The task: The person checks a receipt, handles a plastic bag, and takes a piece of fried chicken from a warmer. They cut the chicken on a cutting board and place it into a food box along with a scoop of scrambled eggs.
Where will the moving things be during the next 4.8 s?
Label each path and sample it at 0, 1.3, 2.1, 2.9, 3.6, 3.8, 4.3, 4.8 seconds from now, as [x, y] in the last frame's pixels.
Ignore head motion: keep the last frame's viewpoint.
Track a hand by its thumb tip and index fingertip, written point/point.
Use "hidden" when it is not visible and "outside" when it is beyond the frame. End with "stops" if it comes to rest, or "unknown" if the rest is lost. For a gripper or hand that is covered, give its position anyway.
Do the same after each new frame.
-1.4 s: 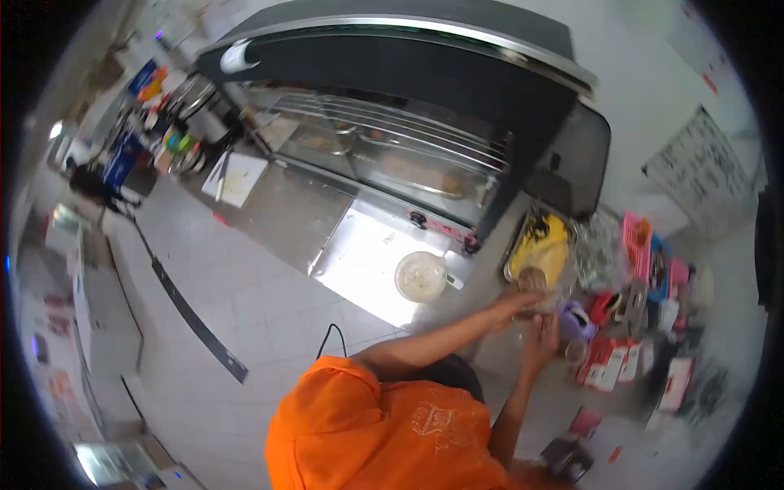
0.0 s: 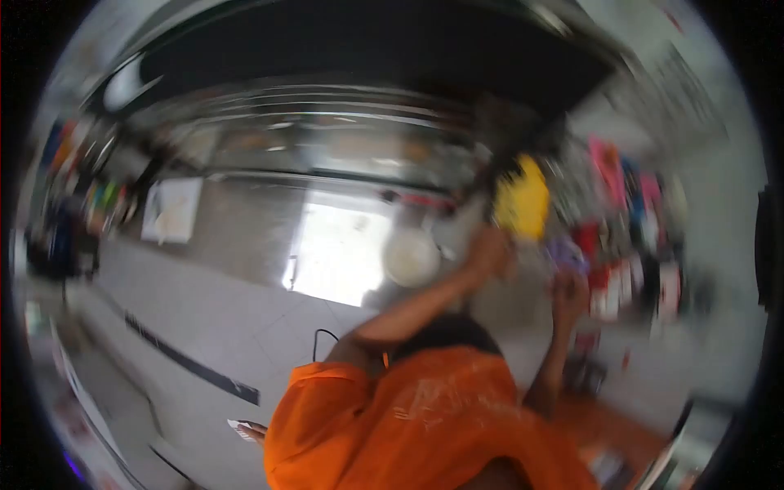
plastic cup of brown drink: [496, 251] [514, 270] [526, 271] [514, 261] [481, 283] [482, 274] [491, 266] [491, 266]
clear plastic carrier bag: hidden [534, 283] [562, 303] [545, 292] [519, 290] [507, 276] [528, 269] [525, 268]
left hand: [511, 251]/[507, 248] [552, 273]/[550, 264] [558, 249]/[556, 250] [555, 282]/[551, 266] [503, 249]/[514, 263] [504, 245]/[508, 265] [505, 255]/[512, 238] [499, 259]/[501, 245]
right hand: [562, 270]/[561, 266] [509, 275]/[511, 265] [561, 288]/[562, 273] [548, 290]/[550, 267] [557, 274]/[569, 262] [539, 266]/[540, 260] [565, 287]/[571, 272] [568, 294]/[585, 281]

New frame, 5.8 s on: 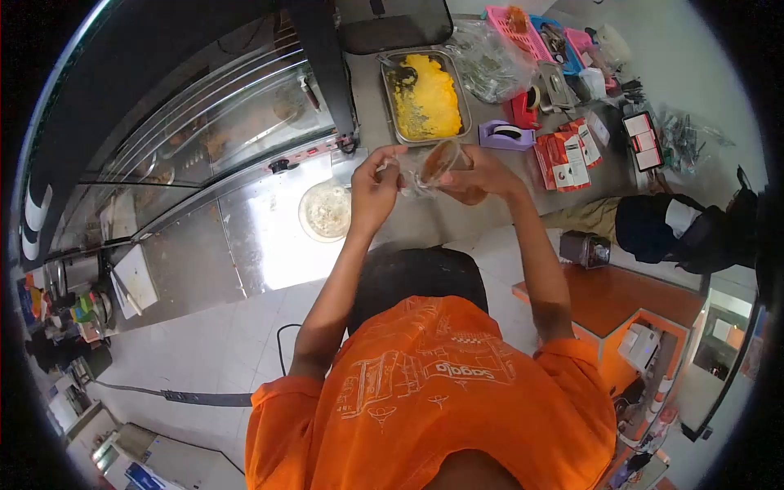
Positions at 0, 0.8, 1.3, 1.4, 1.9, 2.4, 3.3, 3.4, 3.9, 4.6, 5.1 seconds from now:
plastic cup of brown drink: [453, 173] [450, 176] [473, 182] [477, 178] [463, 166] hidden hidden hidden hidden hidden hidden
clear plastic carrier bag: [413, 175] [403, 180] [407, 184] [408, 184] [412, 187] [433, 216] [444, 177] [449, 175] [479, 175] [543, 183] [528, 174]
left hand: [398, 159]/[406, 147] [387, 155]/[395, 150] [429, 160]/[392, 134] [421, 162]/[392, 139] [404, 174]/[381, 149] [472, 218]/[447, 157] [426, 166]/[430, 131] [419, 160]/[428, 129] [471, 171]/[460, 131] [562, 144]/[551, 119] [509, 177]/[489, 148]
right hand: [445, 179]/[435, 155] [441, 155]/[438, 151] [475, 175]/[464, 155] [480, 170]/[463, 155] [460, 156]/[448, 148] [451, 187]/[455, 186] [458, 171]/[465, 161] [465, 157]/[475, 149] [524, 154]/[517, 149] [513, 181]/[543, 165] [496, 170]/[518, 157]

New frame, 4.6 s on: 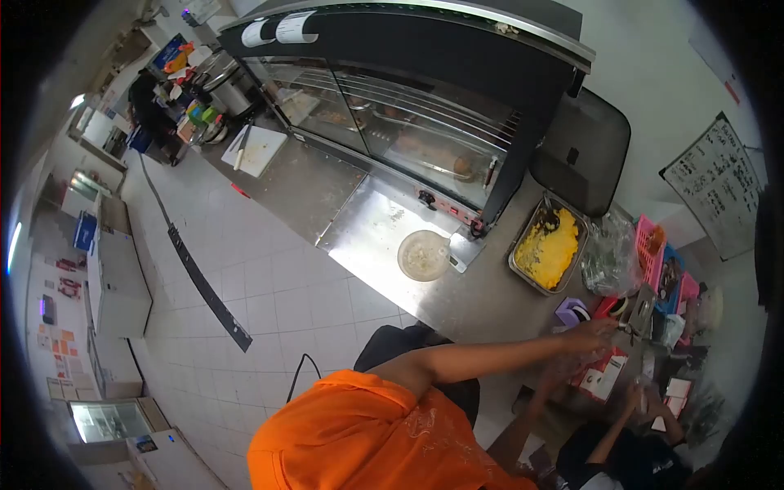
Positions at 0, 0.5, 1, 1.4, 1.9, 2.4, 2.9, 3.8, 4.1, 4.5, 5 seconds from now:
clear plastic carrier bag: [573, 365] [569, 347] [568, 347] [557, 342] [558, 341] [558, 341] [558, 341] [558, 341] [558, 341] [558, 341] hidden
long paper receipt: [256, 33] [256, 33] [256, 33] [256, 33] [256, 33] [254, 34] [257, 40] [231, 45] stops
left hand: [609, 340]/[616, 320] [556, 333]/[559, 303] [390, 300]/[397, 286] [353, 287]/[362, 278] [259, 170]/[266, 164] [221, 29]/[237, 22] [233, 33]/[248, 23] [216, 42]/[222, 32] [215, 43]/[220, 28] [215, 46]/[217, 27] [217, 44]/[223, 32]
right hand: [554, 355]/[584, 361] [551, 336]/[573, 340] [544, 342]/[577, 360] [530, 342]/[554, 360] [330, 142]/[334, 132] [254, 45]/[269, 33] [251, 50]/[258, 48] [227, 55]/[235, 51] [227, 54]/[235, 50] [229, 55]/[237, 51] [233, 55]/[239, 50]

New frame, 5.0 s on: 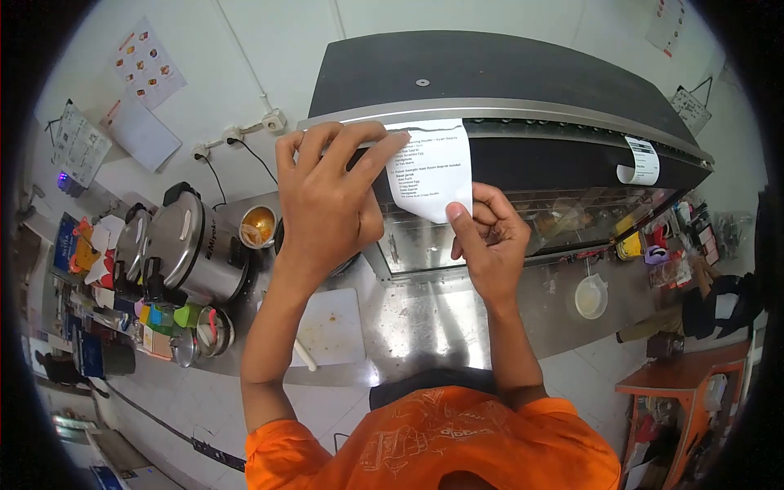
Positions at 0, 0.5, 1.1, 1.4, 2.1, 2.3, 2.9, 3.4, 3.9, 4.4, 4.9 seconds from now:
paper receipt with bold heading: [639, 162] [639, 162] [641, 162] [625, 160] [537, 162] [534, 163] [535, 164] [543, 161] [540, 153] [540, 153] hidden
left hand: [350, 179]/[398, 137] [358, 181]/[406, 133] [518, 284]/[559, 264] [593, 221]/[595, 176] [530, 192]/[524, 197] [530, 192]/[527, 195] [526, 186]/[522, 190] [530, 189]/[524, 189] [414, 359]/[387, 320] [210, 433]/[201, 419] [178, 409]/[178, 405]
right hand: [453, 204]/[455, 189] [459, 198]/[462, 181] [671, 171]/[661, 147] [647, 169]/[634, 142] [568, 164]/[557, 128] [565, 162]/[552, 127] [573, 163]/[561, 131] [583, 165]/[571, 135] [390, 348]/[367, 324] [209, 422]/[210, 413] [123, 340]/[125, 343]

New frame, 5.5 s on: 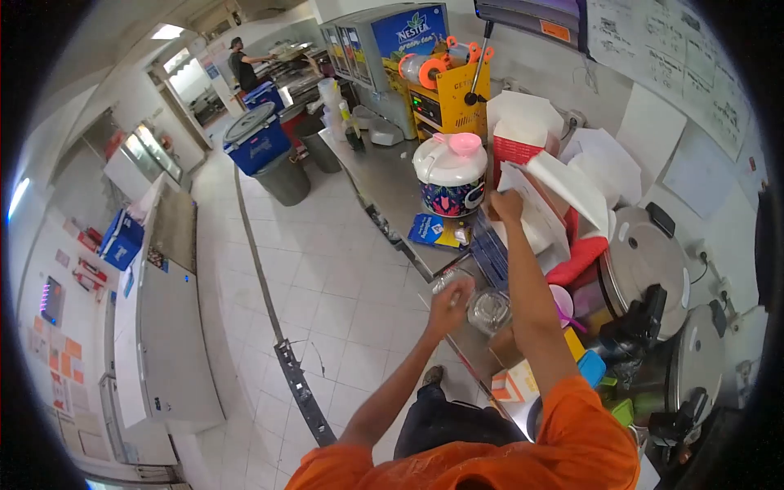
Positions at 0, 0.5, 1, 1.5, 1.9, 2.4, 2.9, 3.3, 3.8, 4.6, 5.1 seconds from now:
paper food box: [524, 214] [515, 200] [591, 370] [635, 489] [642, 484] [642, 484] [642, 484] [642, 484] outside hidden hidden
steel rice cooker lid: [701, 361] [701, 361] [701, 361] [701, 361] [693, 371] [742, 338] [724, 356] [696, 371] stops
wrapped white rice ball: hidden hidden hidden hidden hidden [692, 390] [708, 427] hidden hidden hidden hidden
left hand: [467, 287]/[471, 278] [488, 196]/[497, 194] [483, 209]/[485, 203] [686, 407]/[697, 382] [692, 428]/[711, 393] unknown
right hand: [491, 186]/[501, 195] [491, 194]/[496, 198] [566, 415]/[567, 418] outside [643, 474]/[648, 471] [674, 392]/[674, 386] [689, 434]/[706, 414] unknown

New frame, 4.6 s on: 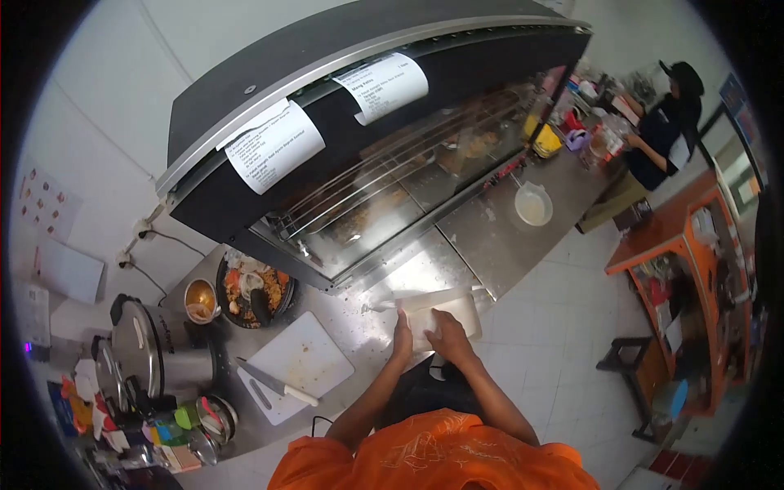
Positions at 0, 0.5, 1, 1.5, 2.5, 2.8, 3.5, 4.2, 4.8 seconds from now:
paper food box: [439, 318] [442, 290] [442, 265] [434, 266] stops
wrapped white rice ball: [424, 323] [429, 294] [430, 271] [420, 279] hidden hidden hidden hidden hidden
small clear plastic bag: [235, 249] [235, 249] [235, 249] [235, 249] [238, 249] [227, 244] [222, 304] [252, 345] [259, 341]
left hand: [397, 307]/[413, 307] [403, 291]/[407, 288] [386, 366]/[387, 361] [360, 386]/[370, 382] [259, 391]/[266, 387] [239, 343]/[247, 338] [239, 317]/[231, 304] [235, 353]/[238, 331] [256, 344]/[253, 332]
right hand: [427, 329]/[436, 307] [461, 254]/[457, 255] [461, 235]/[460, 234] [378, 320]/[374, 320] [239, 233]/[233, 230] [220, 238]/[220, 234] [232, 312]/[229, 309] [263, 362]/[259, 359] [261, 371]/[259, 367]

